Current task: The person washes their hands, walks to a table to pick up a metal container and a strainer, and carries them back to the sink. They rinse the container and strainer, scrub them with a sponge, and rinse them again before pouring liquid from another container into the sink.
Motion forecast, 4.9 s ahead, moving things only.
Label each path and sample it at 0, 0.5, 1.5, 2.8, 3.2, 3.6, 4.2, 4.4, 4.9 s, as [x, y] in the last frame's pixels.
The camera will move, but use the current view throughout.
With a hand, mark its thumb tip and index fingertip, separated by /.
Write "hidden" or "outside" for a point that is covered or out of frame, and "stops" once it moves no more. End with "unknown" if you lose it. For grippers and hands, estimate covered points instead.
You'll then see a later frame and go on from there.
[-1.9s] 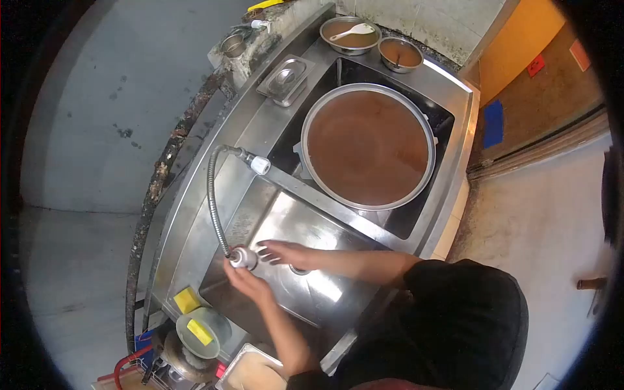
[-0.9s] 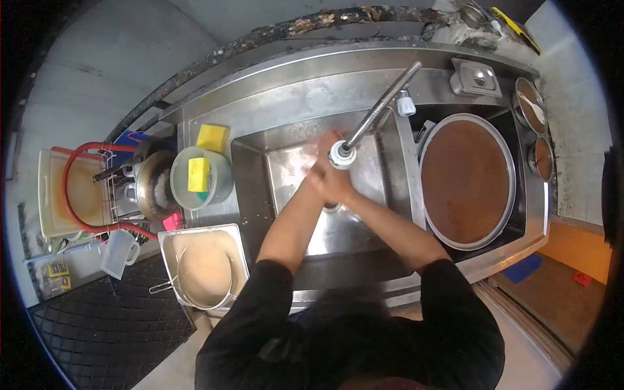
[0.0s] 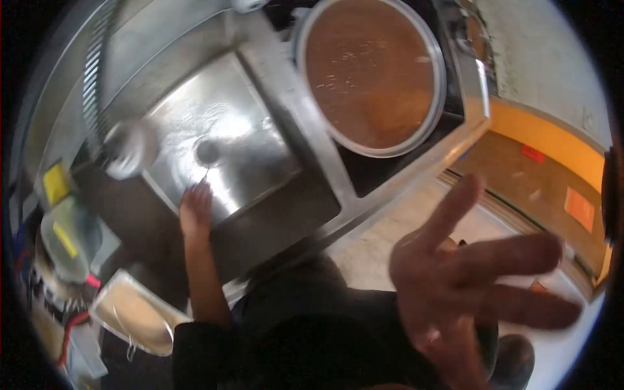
left hand: [186, 189]/[196, 182] [195, 235]/[199, 231] [217, 281]/[205, 283] [140, 118]/[161, 109] [164, 94]/[175, 87] [132, 107]/[166, 90] [219, 182]/[217, 170] [222, 266]/[210, 250] [210, 365]/[211, 363]
right hand: [486, 322]/[474, 308] [462, 269]/[412, 240] [157, 372]/[152, 381] [139, 121]/[149, 121] [122, 234]/[111, 201] [113, 105]/[118, 118] [234, 172]/[222, 177] [224, 211]/[232, 202] [120, 338]/[116, 310]

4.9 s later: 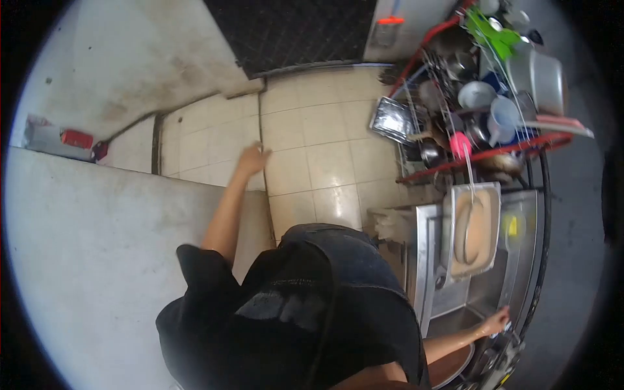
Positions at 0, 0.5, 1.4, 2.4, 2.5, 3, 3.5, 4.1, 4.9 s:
left hand: [275, 151]/[265, 147] [277, 169]/[275, 172] [179, 184]/[183, 194] [114, 214]/[118, 217] [117, 216]/[121, 218] [107, 241]/[112, 241] [103, 288]/[105, 287] [112, 345]/[114, 344] [90, 337]/[94, 338]
right hand: [506, 307]/[504, 310] [387, 96]/[388, 99] [279, 81]/[286, 79] [135, 124]/[139, 123] [124, 130]/[130, 127] [47, 211]/[49, 209] [64, 254]/[65, 253] [79, 319]/[81, 318] [83, 323]/[84, 322]

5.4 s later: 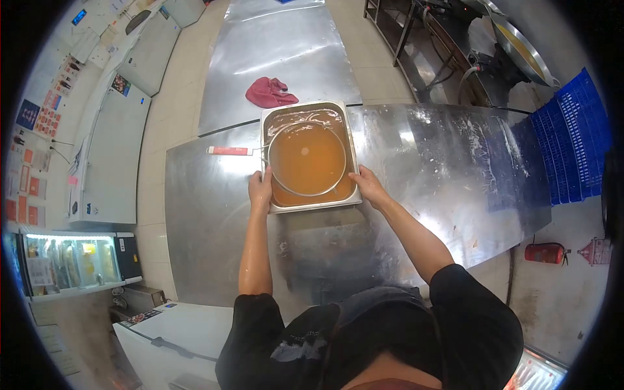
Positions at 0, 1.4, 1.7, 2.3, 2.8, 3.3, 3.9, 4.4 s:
rectangular steel container: [309, 157] [530, 278] [564, 280] [566, 320] [556, 342] [557, 342] [556, 352] [540, 373]
mesh strainer with red handle: [306, 158] [538, 285] [569, 284] [569, 321] [560, 342] [561, 340] [560, 351] [544, 372]
left hand: [270, 167]/[268, 182] [519, 281]/[514, 289] [561, 275]/[556, 278] [573, 302]/[571, 302] [566, 325]/[565, 323] [564, 330]/[566, 325] [564, 337]/[564, 334] [547, 365]/[547, 364]
right hand: [351, 175]/[347, 171] [531, 298]/[528, 296] [555, 313]/[554, 309] [557, 336]/[557, 335] [550, 350]/[550, 349] [549, 351]/[549, 351] [551, 351]/[551, 350] [536, 371]/[536, 372]

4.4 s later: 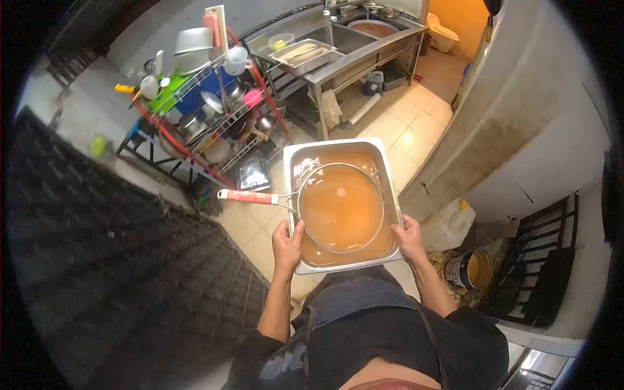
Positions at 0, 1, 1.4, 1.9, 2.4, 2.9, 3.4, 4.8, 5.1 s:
rectangular steel container: [342, 205] [376, 41] [373, 34] [376, 33] [369, 30] [353, 37] [338, 51] [335, 38] [332, 37]
mesh strainer with red handle: [340, 208] [384, 56] [377, 47] [381, 42] [374, 40] [351, 49] [332, 64] [343, 42] [341, 38]
left hand: [305, 226]/[305, 232] [360, 41]/[358, 44] [365, 40]/[364, 43] [371, 44]/[369, 47] [364, 42]/[363, 48] [346, 41]/[344, 47] [333, 42]/[328, 44] [334, 41]/[328, 38] [334, 36]/[327, 35]
right hand: [398, 230]/[393, 227] [401, 52]/[399, 51] [396, 34]/[395, 34] [391, 23]/[389, 23] [380, 19]/[379, 18] [368, 33]/[366, 34] [357, 57]/[359, 62] [340, 30]/[341, 32] [340, 20]/[340, 18]

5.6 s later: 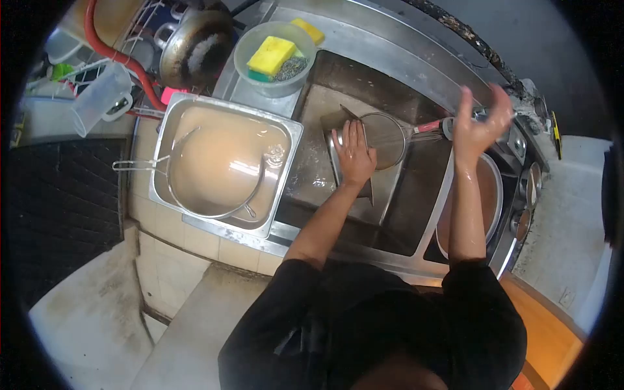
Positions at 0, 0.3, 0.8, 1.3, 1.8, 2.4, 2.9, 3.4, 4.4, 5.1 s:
flexible faucet with white spray head: [449, 128] [449, 130] [439, 124] [434, 135] [442, 136] [453, 138] [453, 138] [453, 138] [431, 131] [437, 138]
rectangular steel container: [346, 154] [363, 157] [363, 148] [366, 146] [337, 149] [344, 149] [329, 154] [360, 148] [373, 155] [374, 149]
yellow sponge with steel wool scrubber: [272, 56] [272, 56] [272, 56] [272, 56] [272, 56] [269, 68] [253, 74] [279, 66] stops
left hand: [370, 148]/[357, 123] [389, 151]/[381, 125] [405, 148]/[398, 125] [394, 140]/[385, 109] [367, 163]/[353, 136] [347, 153]/[330, 132] [350, 151]/[330, 134] [352, 143]/[335, 129] [351, 145]/[345, 139] [360, 146]/[359, 131]
right hand: [464, 93]/[490, 95] [457, 116]/[453, 116] [443, 108]/[438, 108] [439, 120]/[432, 120] [286, 73]/[264, 53] [277, 63]/[261, 51] [266, 89]/[263, 83] [422, 147]/[432, 147] [438, 123]/[434, 120] [445, 132]/[441, 127]

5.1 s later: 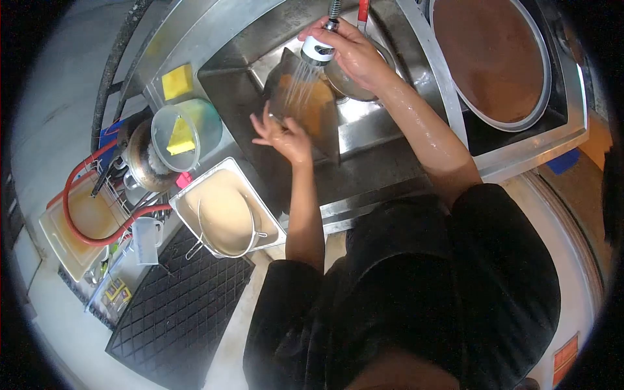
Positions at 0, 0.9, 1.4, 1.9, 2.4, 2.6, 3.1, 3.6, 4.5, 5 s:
flexible faucet with white spray head: [318, 50] [315, 27] [318, 28] [327, 39] [334, 34] [275, 5] stops
rectangular steel container: [302, 105] [314, 93] [316, 92] [326, 89] [318, 88] [306, 95] [274, 137] [304, 96] [290, 96] [294, 95]
mesh strainer with red handle: [355, 78] [355, 78] [355, 78] [355, 78] [355, 78] [355, 78] [355, 78] [355, 78] [355, 78] [380, 92]
yellow sponge with steel wool scrubber: [180, 136] [180, 136] [180, 136] [180, 136] [180, 136] [180, 136] [179, 148] [174, 109] [394, 67] [422, 118]
left hand: [284, 120]/[271, 109] [283, 81]/[273, 81] [291, 84]/[276, 84] [318, 76]/[304, 72] [321, 77]/[307, 68] [330, 82]/[309, 61] [296, 142]/[264, 138] [289, 138]/[288, 140] [321, 112]/[302, 117] [388, 120]/[390, 120]
right hand: [317, 32]/[309, 32] [313, 12]/[310, 12] [313, 15]/[314, 13] [321, 26]/[321, 24] [328, 28]/[330, 20] [329, 33]/outside [186, 158]/[162, 152] [174, 140]/[158, 126] [387, 78]/[392, 64] [414, 132]/[418, 110]

